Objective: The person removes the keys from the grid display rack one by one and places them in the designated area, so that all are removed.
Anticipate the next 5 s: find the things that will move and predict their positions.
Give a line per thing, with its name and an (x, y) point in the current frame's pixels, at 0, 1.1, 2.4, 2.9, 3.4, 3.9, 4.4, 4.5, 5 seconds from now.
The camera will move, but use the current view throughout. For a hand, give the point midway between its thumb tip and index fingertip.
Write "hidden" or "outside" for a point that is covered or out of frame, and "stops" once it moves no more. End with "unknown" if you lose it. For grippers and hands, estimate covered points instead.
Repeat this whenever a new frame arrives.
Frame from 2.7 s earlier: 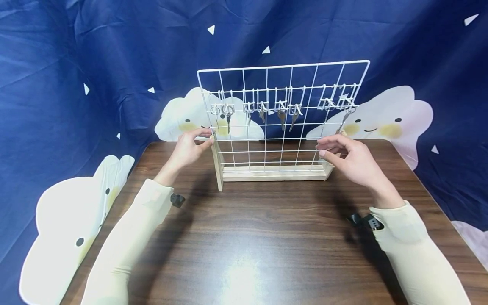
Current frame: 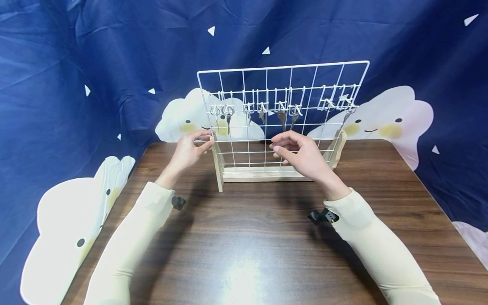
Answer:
right hand: (279, 145) (257, 142) (236, 135) (231, 132) (226, 128) (223, 124) stops

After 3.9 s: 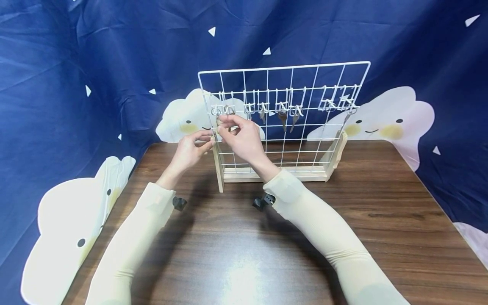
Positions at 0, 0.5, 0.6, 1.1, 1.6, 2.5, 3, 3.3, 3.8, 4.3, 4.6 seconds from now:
silver key on a ring: (217, 119) (215, 122) (214, 123) (214, 124) (213, 124) (218, 138) (222, 146) (225, 151) (229, 160) (232, 169) (235, 176)
right hand: (224, 124) (221, 124) (222, 124) (222, 124) (221, 126) (225, 133) (230, 141) (234, 146) (237, 155) (240, 166) (243, 171)

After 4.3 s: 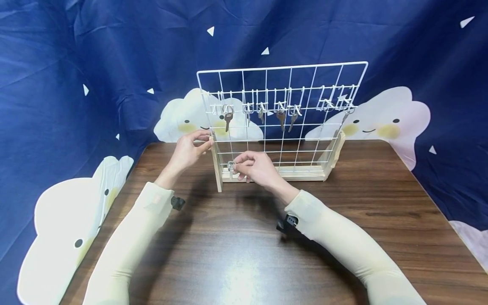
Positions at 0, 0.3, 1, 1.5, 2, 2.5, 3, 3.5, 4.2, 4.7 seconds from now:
silver key on a ring: (231, 169) (233, 175) (237, 184) (237, 192) (236, 198) stops
right hand: (239, 165) (242, 170) (245, 179) (245, 186) (244, 193) (245, 196) (246, 197) (247, 199) (246, 192) (246, 185)

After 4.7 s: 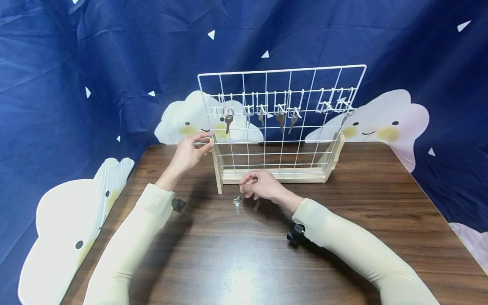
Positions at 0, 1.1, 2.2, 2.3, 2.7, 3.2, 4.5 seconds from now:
right hand: (246, 186) (244, 167) (239, 148) (239, 146) (237, 136) (237, 129) (232, 124)

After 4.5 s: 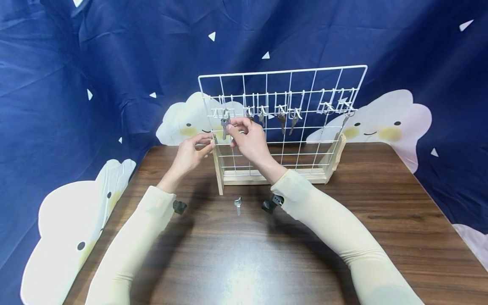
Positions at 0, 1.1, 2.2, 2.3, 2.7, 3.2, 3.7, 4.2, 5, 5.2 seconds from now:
silver key on a ring: (225, 125) (226, 126) (226, 140) (226, 142) (231, 149) (236, 156) (242, 164) (245, 174) (247, 188) (247, 190)
right hand: (233, 125) (233, 130) (236, 135) (236, 137) (240, 143) (244, 151) (250, 158) (253, 170) (255, 183) (255, 186)

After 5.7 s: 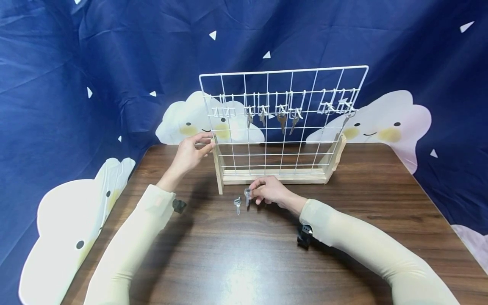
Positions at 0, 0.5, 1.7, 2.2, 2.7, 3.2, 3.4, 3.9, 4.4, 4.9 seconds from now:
right hand: (255, 192) (256, 197) (259, 193) (259, 188) (260, 181) (259, 174) (259, 170) (258, 159) (257, 150) (257, 142)

